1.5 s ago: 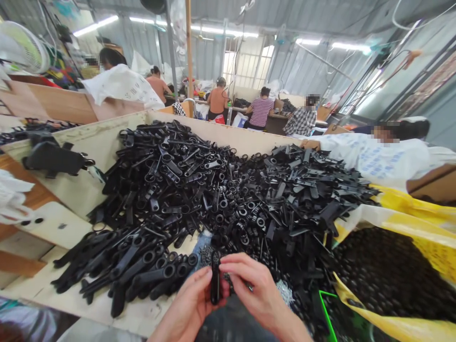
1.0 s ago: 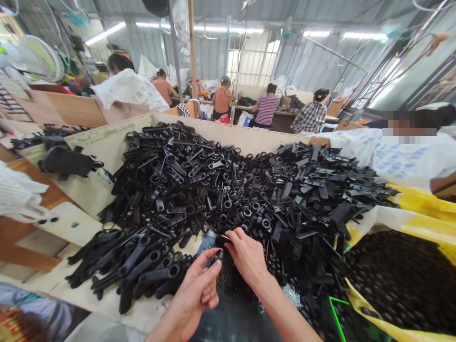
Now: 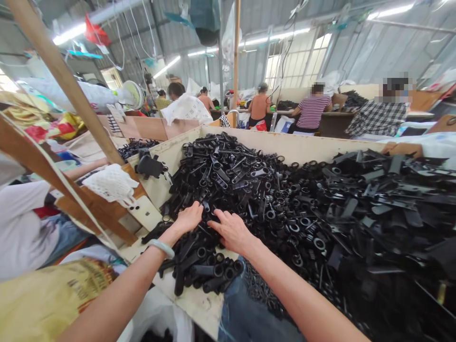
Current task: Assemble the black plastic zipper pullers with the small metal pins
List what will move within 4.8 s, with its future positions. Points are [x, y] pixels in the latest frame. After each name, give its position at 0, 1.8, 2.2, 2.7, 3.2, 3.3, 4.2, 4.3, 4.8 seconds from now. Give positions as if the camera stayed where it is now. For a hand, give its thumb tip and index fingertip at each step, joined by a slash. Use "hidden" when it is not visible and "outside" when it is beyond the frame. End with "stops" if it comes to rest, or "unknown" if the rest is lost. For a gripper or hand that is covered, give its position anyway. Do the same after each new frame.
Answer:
black plastic zipper puller: hidden hidden [246, 222] outside outside outside outside outside outside
thin metal pin tool: hidden [295, 239] [309, 245] hidden hidden hidden hidden hidden hidden
small black round insert: hidden hidden hidden [285, 328] outside outside outside outside outside
right hand: [223, 236]/[211, 225] [297, 247]/[293, 242] [308, 254]/[307, 256] outside/[279, 318] outside/[280, 337] outside/[280, 341] outside outside outside

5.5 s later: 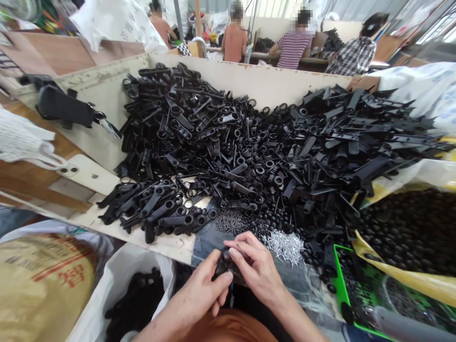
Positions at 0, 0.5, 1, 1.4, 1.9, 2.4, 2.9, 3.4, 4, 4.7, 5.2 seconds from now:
black plastic zipper puller: [222, 266] [223, 269] [227, 286] [208, 242] [221, 240] [222, 247] [222, 246] [219, 242] [218, 237] [218, 246] [234, 263]
small black round insert: [226, 256] [226, 259] [232, 267] [212, 234] [225, 237] [225, 244] [226, 243] [223, 237] [221, 230] [220, 236] [239, 247]
left hand: [235, 269]/[219, 251] [235, 271]/[218, 255] [243, 282]/[241, 272] [214, 241]/[214, 241] [217, 241]/[219, 242] [219, 249]/[219, 252] [218, 247]/[223, 246] [224, 239]/[223, 251] [235, 235]/[228, 235] [237, 244]/[232, 249] [244, 267]/[246, 261]
right hand: [232, 250]/[223, 247] [228, 262]/[220, 250] [235, 270]/[224, 256] [250, 256]/[243, 253] [247, 240]/[241, 240] [249, 246]/[245, 249] [241, 248]/[237, 252] [240, 244]/[237, 245] [238, 233]/[233, 235] [240, 248]/[235, 249] [255, 257]/[254, 261]

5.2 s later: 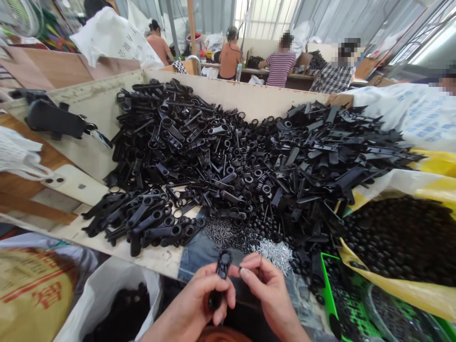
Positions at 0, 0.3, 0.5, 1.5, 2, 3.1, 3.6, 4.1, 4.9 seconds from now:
black plastic zipper puller: [220, 276] [221, 278] [222, 280] [218, 264] [217, 263] [212, 263] [208, 255] [209, 256] [212, 258]
thin metal pin tool: hidden [262, 259] [257, 261] hidden hidden hidden hidden [283, 212] [265, 242]
flat black plastic cover piece: hidden hidden hidden hidden hidden hidden hidden [279, 212] [227, 255]
small black round insert: [225, 258] [225, 259] [226, 261] [221, 257] [220, 257] [216, 255] [211, 249] [210, 247] [210, 242]
left hand: [229, 280]/[233, 273] [233, 279]/[234, 276] [238, 280]/[237, 284] [221, 266]/[222, 257] [220, 263]/[221, 256] [221, 261]/[219, 264] [213, 253]/[207, 247] unknown
right hand: [241, 269]/[241, 273] [244, 265]/[243, 270] [238, 268]/[236, 273] [238, 286]/[220, 264] [239, 277]/[223, 269] [235, 278]/[218, 271] [272, 232]/[267, 228] [281, 221]/[277, 226] [238, 270]/[227, 255]

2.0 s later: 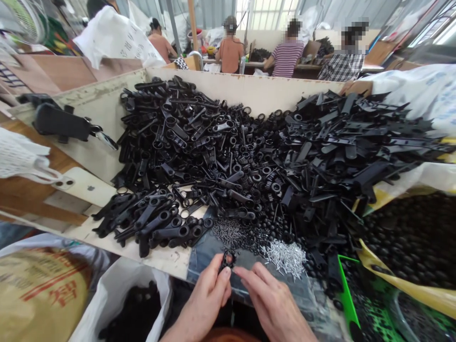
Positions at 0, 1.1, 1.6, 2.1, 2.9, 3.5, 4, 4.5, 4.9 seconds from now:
black plastic zipper puller: [226, 265] [221, 264] [216, 256] [218, 257] [221, 261] [228, 255] [228, 254] [227, 258] [231, 268]
thin metal pin tool: hidden hidden hidden [295, 212] [277, 244] [263, 268] [260, 267] [262, 258] [250, 247]
flat black plastic cover piece: hidden hidden hidden [291, 212] [237, 258] [234, 263] [231, 261] [227, 261] [228, 270]
small black round insert: [229, 258] [225, 257] [219, 250] [219, 248] [218, 243] [225, 241] [224, 240] [229, 244] [243, 258]
left hand: [230, 265]/[230, 257] [230, 263]/[228, 265] [222, 255]/[216, 247] unknown
right hand: [250, 280]/[232, 271] [246, 281]/[227, 273] [284, 233]/[278, 228] [293, 220]/[289, 226] [249, 274]/[238, 258] [241, 268]/[235, 262] [239, 265]/[233, 261] [243, 256]/[242, 252] [233, 261]/[232, 260]

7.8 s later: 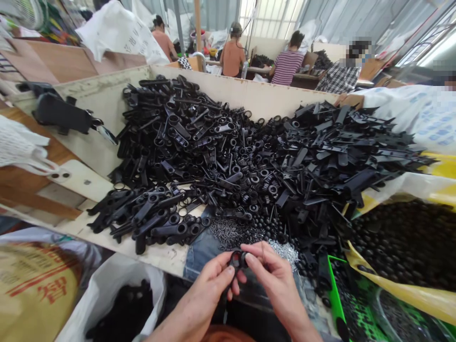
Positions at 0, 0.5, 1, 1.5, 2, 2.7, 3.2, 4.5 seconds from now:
black plastic zipper puller: [232, 270] [233, 271] [233, 281] [232, 287] [219, 284] [209, 259] [230, 251] [215, 248]
thin metal pin tool: [262, 251] [264, 261] [256, 268] [248, 274] hidden hidden [240, 249] [249, 239]
small black round insert: [243, 256] [240, 265] [238, 276] [231, 274] [224, 271] [213, 250] [232, 249] [216, 235]
left hand: [241, 264]/[241, 254] [242, 271]/[248, 265] [243, 283]/[248, 279] [227, 291]/[239, 274] [229, 293]/[229, 276] [220, 263]/[219, 259] [220, 253]/[226, 255] [232, 240]/[228, 249]
right hand: [248, 256]/[240, 250] [245, 262]/[240, 262] [246, 277]/[238, 280] [234, 283]/[229, 264] [229, 264]/[220, 261] [243, 255]/[238, 255] [241, 251]/[237, 258] [233, 240]/[230, 244]

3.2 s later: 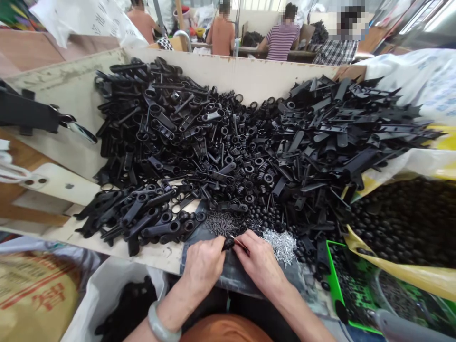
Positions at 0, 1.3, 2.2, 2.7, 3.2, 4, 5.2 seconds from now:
black plastic zipper puller: [227, 245] [209, 245] [217, 257] [223, 270] [224, 266] [216, 253] [220, 252]
thin metal pin tool: [237, 242] [244, 232] [257, 258] [263, 259] [249, 258] [226, 257] hidden
small black round insert: [229, 242] [210, 232] [221, 244] [227, 251] [228, 251] [219, 247] [222, 247]
left hand: [216, 248]/[223, 249] [226, 236]/[223, 245] [237, 254]/[230, 260] [240, 269]/[237, 265] [229, 276]/[228, 249] [222, 252]/[222, 263] [219, 257]/[224, 257]
right hand: [237, 245]/[234, 252] [227, 235]/[225, 239] [237, 259]/[233, 261] [241, 260]/[239, 261] [233, 263]/[230, 271] [235, 262]/[231, 272] [236, 272]/[227, 266]

